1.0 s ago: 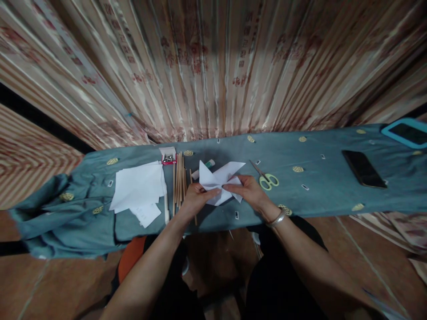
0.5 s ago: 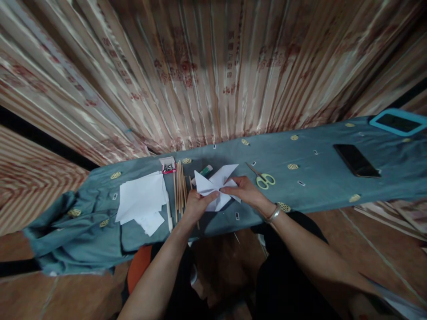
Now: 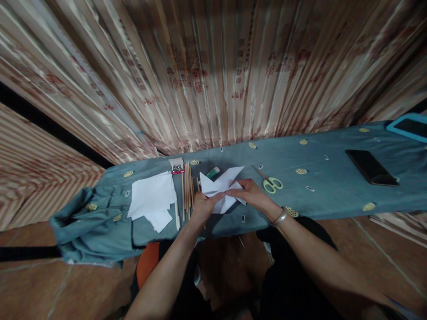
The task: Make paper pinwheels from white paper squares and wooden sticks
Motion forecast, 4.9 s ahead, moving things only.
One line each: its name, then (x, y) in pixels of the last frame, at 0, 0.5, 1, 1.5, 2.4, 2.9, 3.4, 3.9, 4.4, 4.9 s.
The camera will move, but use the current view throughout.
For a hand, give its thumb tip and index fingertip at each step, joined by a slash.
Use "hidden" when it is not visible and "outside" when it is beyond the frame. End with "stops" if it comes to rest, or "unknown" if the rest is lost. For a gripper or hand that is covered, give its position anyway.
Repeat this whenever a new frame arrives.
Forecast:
white paper pinwheel head: (224, 191) (231, 182) (242, 180) (238, 200) (243, 207) stops
wooden stick: (200, 196) (200, 196) (200, 205) (218, 192) (235, 190) stops
left hand: (226, 194)/(221, 190) (202, 180)/(209, 186) (199, 194)/(201, 187) (221, 193)/(223, 193) (237, 200)/(239, 199) (236, 199)/(237, 199) stops
right hand: (225, 193)/(229, 194) (233, 185)/(235, 185) (245, 183)/(245, 181) (242, 202)/(238, 201) (263, 209)/(253, 199) (264, 209)/(254, 199) (264, 209)/(253, 199) (261, 201)/(253, 200) stops

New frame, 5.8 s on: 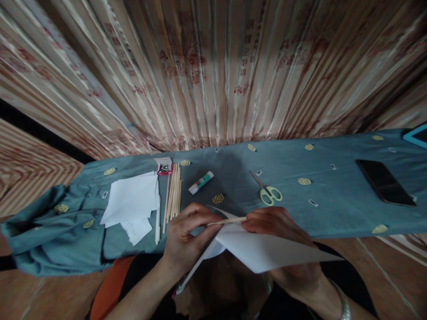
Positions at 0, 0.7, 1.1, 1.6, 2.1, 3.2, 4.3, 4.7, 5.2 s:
white paper pinwheel head: (231, 235) (230, 233) (233, 222) (227, 204) (217, 217) (219, 234) stops
wooden stick: (218, 222) (217, 223) (209, 224) (203, 239) (197, 253) (209, 299) (213, 298) (215, 298) (211, 296)
left hand: (222, 224)/(224, 224) (220, 223)/(222, 224) (219, 220)/(221, 222) (215, 216)/(219, 210) (208, 243)/(207, 235) (221, 263)/(217, 252) (220, 265)/(221, 255) stops
right hand: (255, 234)/(244, 232) (259, 233)/(244, 231) (245, 219)/(241, 220) (232, 208)/(232, 208) (218, 224)/(225, 218) (220, 238)/(222, 235) (221, 237)/(221, 229) (223, 235)/(223, 227) (223, 236)/(226, 228)

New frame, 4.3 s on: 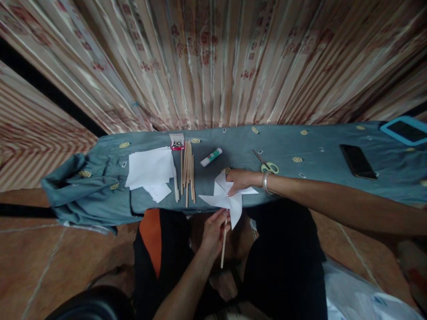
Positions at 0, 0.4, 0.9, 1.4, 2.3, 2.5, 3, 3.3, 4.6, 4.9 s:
white paper pinwheel head: (228, 195) (229, 195) (227, 196) (227, 196) (228, 195) (226, 195) (227, 195) (227, 196) (225, 135) (226, 138)
wooden stick: (225, 234) (226, 233) (223, 232) (224, 233) (222, 231) (218, 231) (233, 232) (232, 232) (228, 168) (226, 170)
left hand: (231, 212)/(229, 209) (232, 211)/(231, 211) (230, 211)/(230, 210) (229, 212)/(229, 212) (224, 223)/(229, 226) (222, 222)/(227, 226) (234, 224)/(240, 228) (234, 225)/(239, 227) (231, 165)/(230, 165) (227, 169)/(228, 167)

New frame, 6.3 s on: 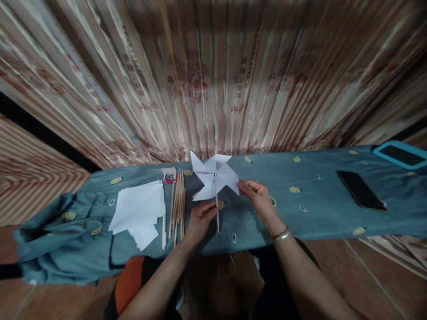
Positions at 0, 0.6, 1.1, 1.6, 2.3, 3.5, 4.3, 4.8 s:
white paper pinwheel head: (215, 174) (210, 174) (202, 170) (203, 166) (226, 176) (222, 173) stops
wooden stick: (217, 205) (215, 203) (211, 201) (210, 199) (222, 209) (220, 205) stops
left hand: (220, 208)/(220, 203) (219, 207)/(220, 201) (215, 203)/(214, 197) (215, 206)/(214, 201) (224, 219)/(223, 215) (223, 214)/(221, 211) stops
right hand: (238, 185)/(238, 188) (223, 194)/(224, 200) (212, 218)/(216, 222) (212, 217)/(213, 219) (251, 179)/(250, 178) (229, 194)/(231, 199) (256, 176)/(254, 179) (241, 186)/(241, 188)

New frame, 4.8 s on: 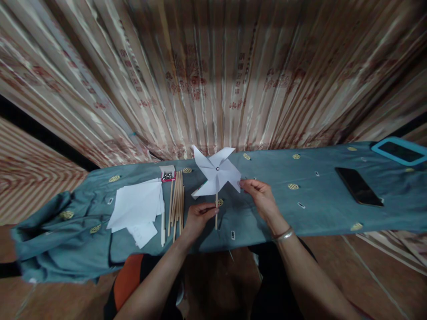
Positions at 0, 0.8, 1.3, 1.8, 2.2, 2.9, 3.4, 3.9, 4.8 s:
white paper pinwheel head: (218, 168) (215, 167) (217, 168) (220, 172) (213, 169) (214, 170) (215, 170) (218, 172) (285, 148)
wooden stick: (217, 200) (216, 199) (216, 203) (218, 206) (213, 202) (214, 204) (216, 208) (219, 212) (296, 174)
left hand: (220, 210)/(218, 206) (220, 209)/(218, 205) (221, 210)/(219, 206) (222, 215)/(221, 212) (217, 211)/(216, 207) (218, 212)/(218, 209) (219, 213)/(219, 209) (224, 218)/(223, 213) (220, 226)/(220, 222)
right hand: (239, 183)/(240, 185) (225, 193)/(227, 199) (228, 193)/(228, 198) (242, 180)/(242, 181) (228, 192)/(232, 196) (216, 201)/(219, 208) (214, 205)/(218, 209) (216, 210)/(218, 211) (292, 171)/(294, 175)

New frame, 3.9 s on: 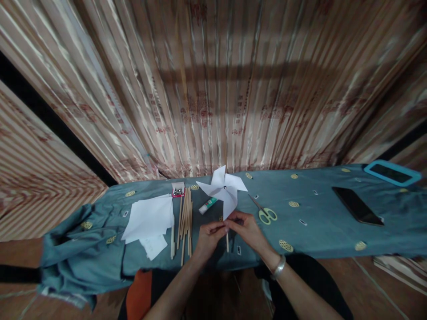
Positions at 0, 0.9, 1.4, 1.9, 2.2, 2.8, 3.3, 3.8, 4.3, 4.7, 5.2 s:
white paper pinwheel head: (225, 187) (283, 168) (295, 172) (293, 176) stops
wooden stick: (227, 222) (296, 191) (311, 192) stops
white paper square: (149, 218) (149, 218) (149, 218) (149, 218) (149, 218) (150, 217) (155, 212) (228, 223) stops
left hand: (231, 228)/(230, 226) (227, 237)/(227, 235) (221, 241)/(224, 239) (220, 247)/(223, 243) (209, 242)/(213, 243) (165, 237)/(165, 226) (155, 223)/(159, 219) (234, 252)/(239, 250) (233, 239)/(237, 235) (238, 260)/(244, 242) (236, 263)/(235, 237)
right hand: (224, 221)/(225, 223) (293, 189)/(294, 193) (306, 188)/(312, 190) (295, 185)/(303, 194) (261, 199)/(261, 198) (227, 222)/(224, 221) (229, 220)/(225, 217) (253, 207)/(247, 207) (246, 238)/(243, 235) (244, 224)/(243, 225) (243, 221)/(244, 221)

